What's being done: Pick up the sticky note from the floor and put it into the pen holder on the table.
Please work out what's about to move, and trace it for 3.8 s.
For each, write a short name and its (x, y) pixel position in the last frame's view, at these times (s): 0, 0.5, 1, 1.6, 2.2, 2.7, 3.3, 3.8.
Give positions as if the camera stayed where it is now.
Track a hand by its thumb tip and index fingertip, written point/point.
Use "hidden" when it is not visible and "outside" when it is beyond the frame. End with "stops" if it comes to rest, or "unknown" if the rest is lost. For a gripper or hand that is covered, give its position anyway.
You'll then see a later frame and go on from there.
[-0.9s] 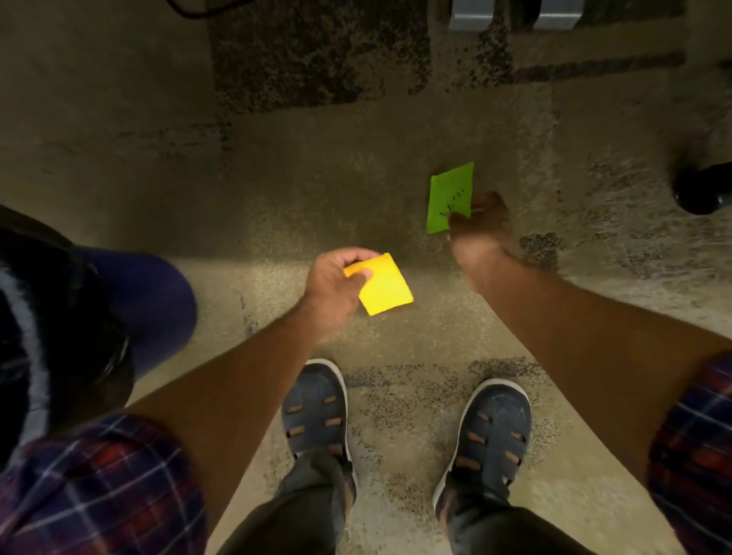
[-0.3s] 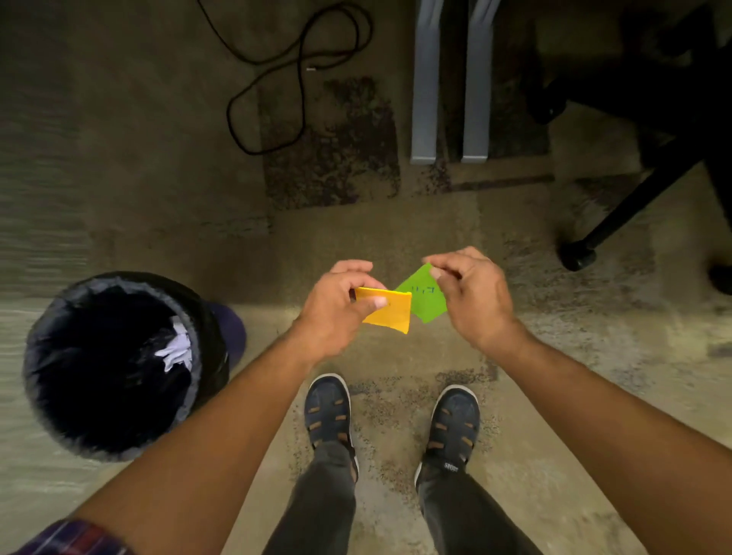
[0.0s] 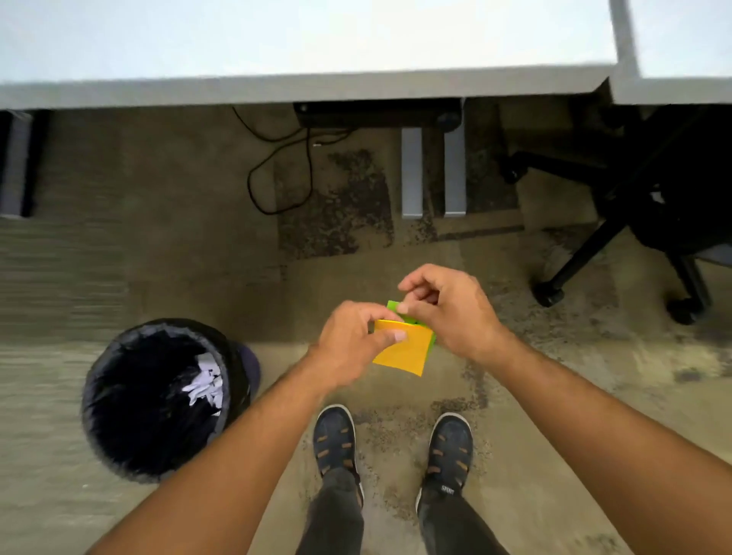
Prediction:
orange sticky note pad: (403, 346) (391, 331) (362, 359) hidden hidden outside outside outside
green sticky note pad: (409, 322) (398, 271) (342, 213) hidden hidden hidden outside outside
left hand: (400, 334)/(399, 330) (379, 309)/(377, 270) (297, 247)/(302, 179) unknown
right hand: (404, 300)/(403, 287) (418, 330)/(406, 322) (421, 333)/(407, 337) unknown

